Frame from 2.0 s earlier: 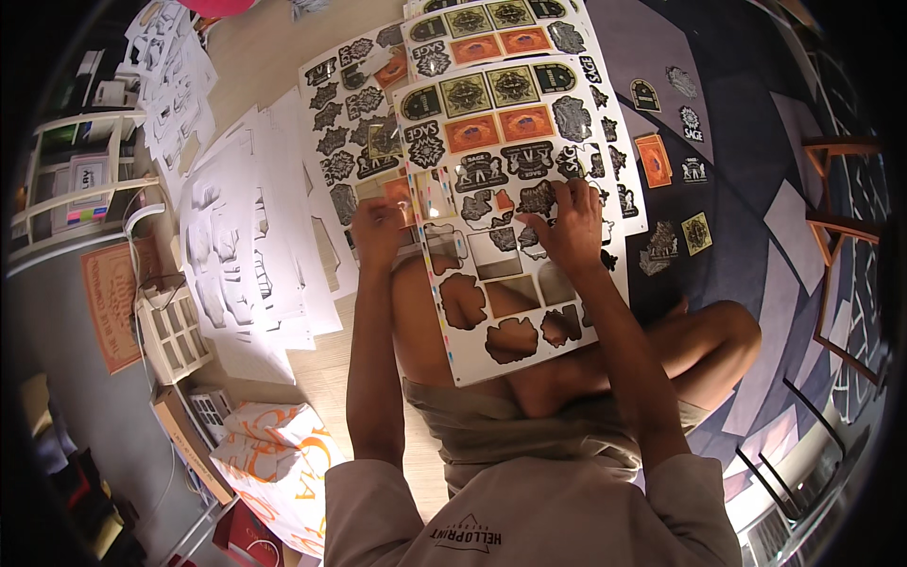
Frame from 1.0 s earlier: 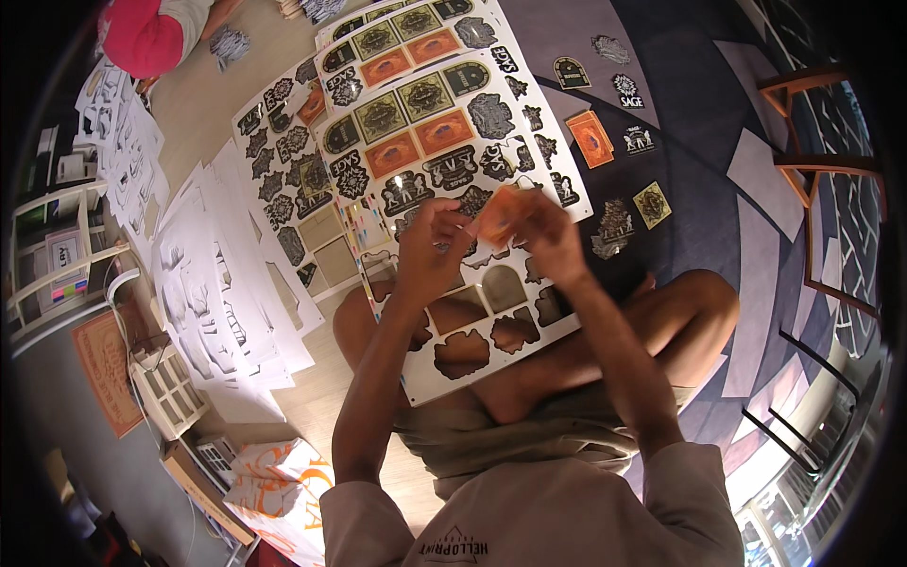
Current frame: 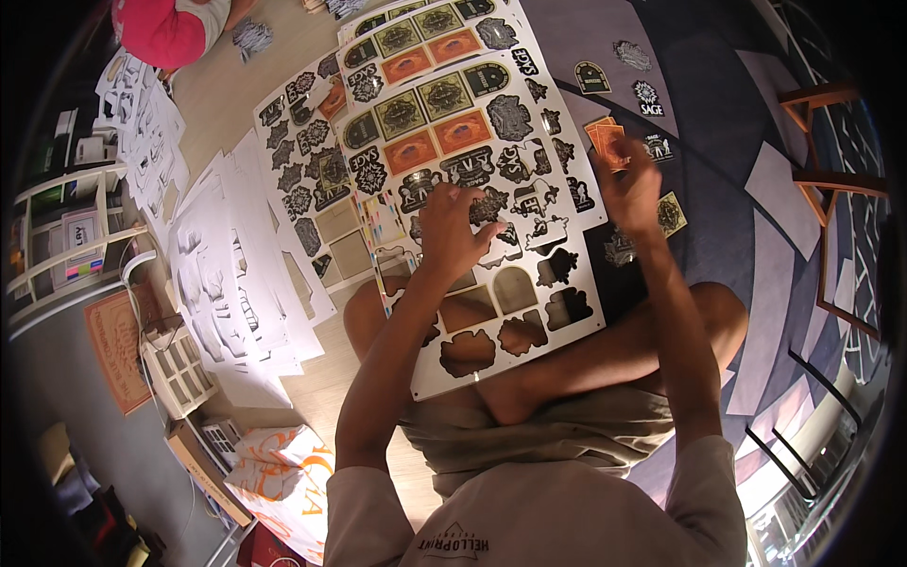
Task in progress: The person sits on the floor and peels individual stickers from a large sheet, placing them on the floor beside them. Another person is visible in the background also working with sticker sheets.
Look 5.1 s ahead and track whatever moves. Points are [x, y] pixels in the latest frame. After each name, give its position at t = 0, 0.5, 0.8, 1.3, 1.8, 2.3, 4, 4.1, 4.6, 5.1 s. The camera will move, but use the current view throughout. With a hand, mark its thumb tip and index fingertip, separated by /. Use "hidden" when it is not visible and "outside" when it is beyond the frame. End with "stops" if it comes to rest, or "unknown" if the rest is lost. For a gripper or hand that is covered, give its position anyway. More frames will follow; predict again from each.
black and gold spiky sticker: [489, 206] [494, 207] [488, 210] [479, 216] [481, 220] [623, 230] [627, 222] stops
left hand: [501, 227]/[482, 196] [497, 221]/[478, 187] [500, 230]/[491, 201] [485, 223]/[476, 202] [482, 247]/[485, 223] [451, 280]/[448, 254] [362, 270]/[336, 259] stops
right hand: [597, 156]/[616, 134] [567, 245]/[572, 243] [590, 186]/[530, 188] [576, 201]/[520, 188] [575, 212]/[585, 212] [639, 234]/[633, 216] [643, 224]/[647, 222] [639, 224]/[644, 223] [625, 227]/[631, 203] [634, 226]/[640, 205]

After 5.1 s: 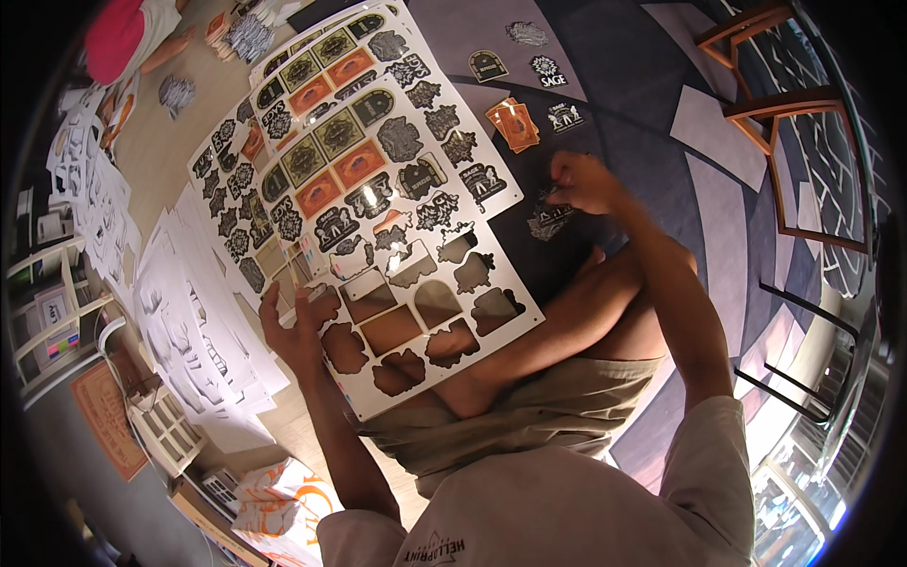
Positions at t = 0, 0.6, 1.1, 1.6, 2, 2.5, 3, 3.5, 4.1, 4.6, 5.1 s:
black and gold spiky sticker: [553, 193] [617, 182] [613, 171] [571, 185] [566, 197] [549, 191] [559, 188] [559, 155] [549, 169] stops
left hand: [298, 290]/[276, 286] [545, 201]/[535, 183] [545, 200]/[540, 182] [553, 172]/[546, 155] [557, 174]/[553, 171] [532, 173]/[529, 161] [549, 178]/[548, 165] [541, 172]/[532, 150] [541, 191]/[532, 152] [544, 188]/[540, 144] [536, 188]/[536, 146]
right hand: [558, 198]/[560, 176] [612, 183]/[606, 168] [612, 181]/[612, 160] [587, 191]/[582, 173] [575, 194]/[573, 174] [573, 194]/[573, 188] [563, 197]/[567, 177] [567, 160]/[564, 146] [587, 189]/[581, 150] [564, 195]/[554, 150] [562, 188]/[550, 154]

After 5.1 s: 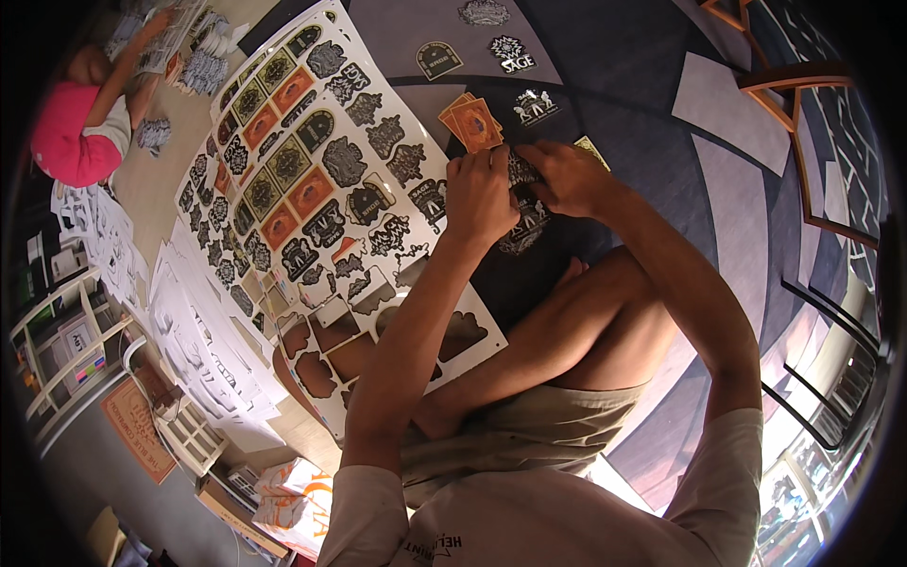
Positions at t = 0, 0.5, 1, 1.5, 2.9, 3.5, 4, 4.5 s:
large white die-cut sticker sheet: [344, 257] [344, 257] [344, 257] [344, 257] [344, 257] [357, 253] [369, 314] [374, 323]
gray ornate sticker: hidden hidden [526, 226] [513, 164] [486, 13] stops
black lion crest sticker: [526, 227] [520, 226] [582, 164] [568, 209] [566, 206] [529, 103] stops
black SAGE flower sticker: hidden hidden hidden hidden hidden [370, 247] [370, 247] [393, 262]
left hand: [509, 192]/[502, 145] [480, 222]/[470, 191] [531, 242]/[508, 226] [503, 184]/[478, 157] [400, 325]/[385, 306] [283, 302]/[272, 303] [288, 346]/[281, 336] [290, 347]/[295, 335]
right hand: [538, 190]/[522, 151] [541, 226]/[524, 185] [588, 179]/[597, 166] [531, 157]/[528, 143] [571, 217]/[569, 185] [462, 244]/[491, 240] [492, 275]/[502, 278] [395, 283]/[394, 263]

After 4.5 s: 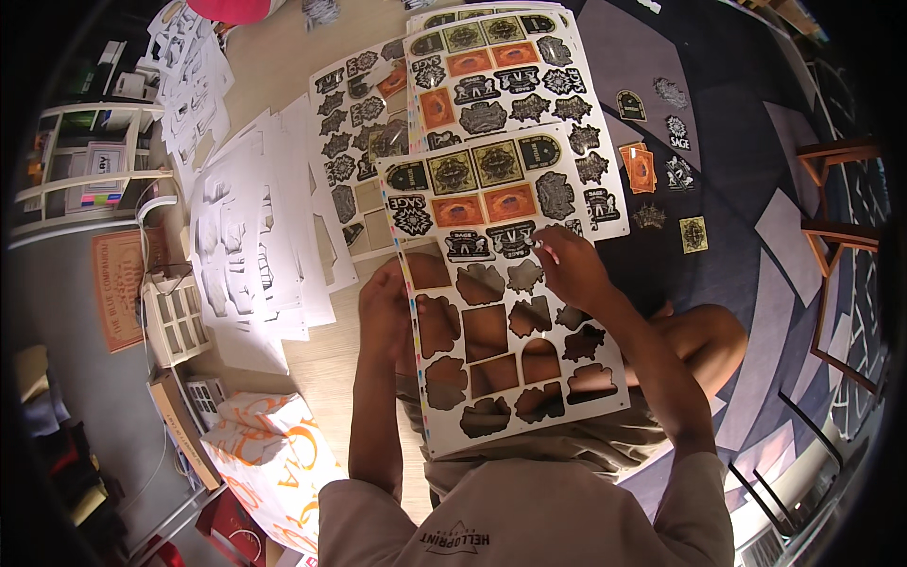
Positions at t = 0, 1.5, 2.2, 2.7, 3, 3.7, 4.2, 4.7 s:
large white die-cut sticker sheet: [507, 281] [493, 275] [484, 273] [448, 281] [450, 280] [423, 288] [505, 240] [517, 235]
black SAGE flower sticker: [556, 235] [677, 132] stops
black lion crest sticker: [510, 240] [545, 204] [682, 172] stops
black lion crest sticker: [468, 245] [467, 237] [459, 236] [433, 239] [417, 263] [365, 295] [360, 310] [554, 294]
left hand: [407, 265]/[409, 259] [409, 276]/[406, 280] [430, 239]/[430, 211] [390, 272]/[403, 241] [394, 288]/[408, 256] [344, 307]/[372, 277] [364, 302]/[371, 284] [532, 295]/[530, 265]
right hand: [533, 256]/[540, 239] [529, 208]/[532, 202] [682, 176]/[683, 181] [585, 211]/[603, 208] [525, 282]/[545, 276] [532, 282]/[533, 277] [614, 272]/[616, 267] [570, 299]/[570, 287]

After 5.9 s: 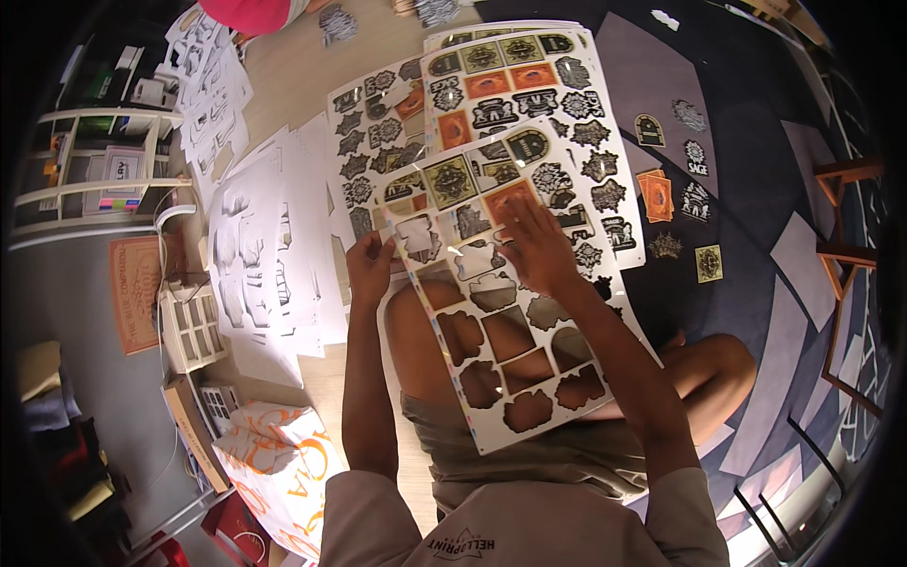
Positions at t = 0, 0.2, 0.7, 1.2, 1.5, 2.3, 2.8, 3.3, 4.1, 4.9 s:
large white die-cut sticker sheet: [510, 262] [514, 264] [514, 265] [520, 259] [518, 259] [514, 261] [526, 261] stops
orange rectangular sticker: [385, 227] [377, 229] [493, 258] [656, 212] [663, 201] [662, 201] stops
black SAGE flower sticker: hidden hidden hidden hidden hidden hidden hidden [427, 252] [501, 275] [708, 191]
left hand: [390, 240]/[389, 240] [373, 245]/[369, 243] [407, 267]/[402, 244] [407, 273]/[417, 252] [409, 276]/[419, 260] [404, 256]/[406, 242] [419, 258]/[423, 242] [415, 248]/[416, 239] [475, 293]/[467, 260] [505, 291]/[490, 266]
right hand: [506, 246]/[506, 210] [508, 242]/[512, 204] [517, 269]/[513, 244] [666, 229]/[665, 220] [676, 215]/[676, 209] [680, 188]/[680, 175] [469, 254]/[464, 232] [459, 251]/[445, 239] [528, 284]/[530, 279] [704, 209]/[700, 197]

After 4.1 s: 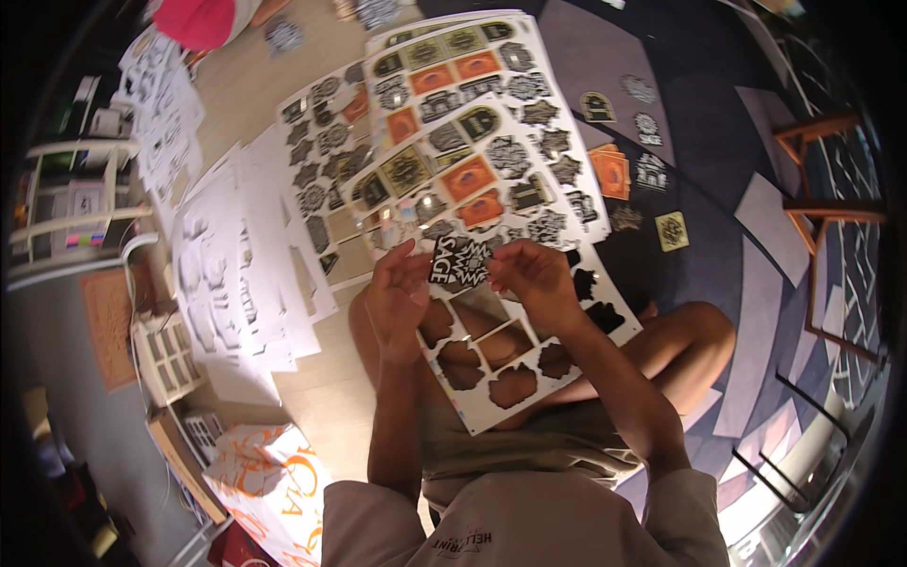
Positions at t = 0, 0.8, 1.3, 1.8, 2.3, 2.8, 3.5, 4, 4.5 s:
large white die-cut sticker sheet: [485, 248] [485, 248] [486, 247] [488, 242] [503, 244] [496, 236] [496, 239] [491, 232] [500, 237]
black SAGE flower sticker: [459, 262] [663, 158] [631, 142] stops
dark green arch sticker: [368, 191] [368, 191] [368, 191] [368, 191] [392, 205] [459, 180] [599, 110] stops
yellow-green ornate rectangular sticker: [405, 170] [405, 170] [405, 170] [405, 170] [405, 170] [405, 170] [405, 170] [406, 184] [405, 197]
left hand: [436, 283]/[424, 251] [466, 279]/[448, 255] [390, 173]/[361, 158] [390, 172]/[378, 177] [388, 175]/[379, 193] [381, 173]/[373, 190] [378, 169]/[381, 183] [393, 184]/[392, 187] [378, 174]/[383, 190]
right hand: [488, 268]/[490, 264] [660, 176]/[655, 165] [586, 156]/[595, 135] [467, 195]/[472, 178] [396, 216]/[402, 210] [456, 192]/[455, 181] [598, 110]/[605, 95] [419, 183]/[424, 170] [420, 199]/[428, 178]

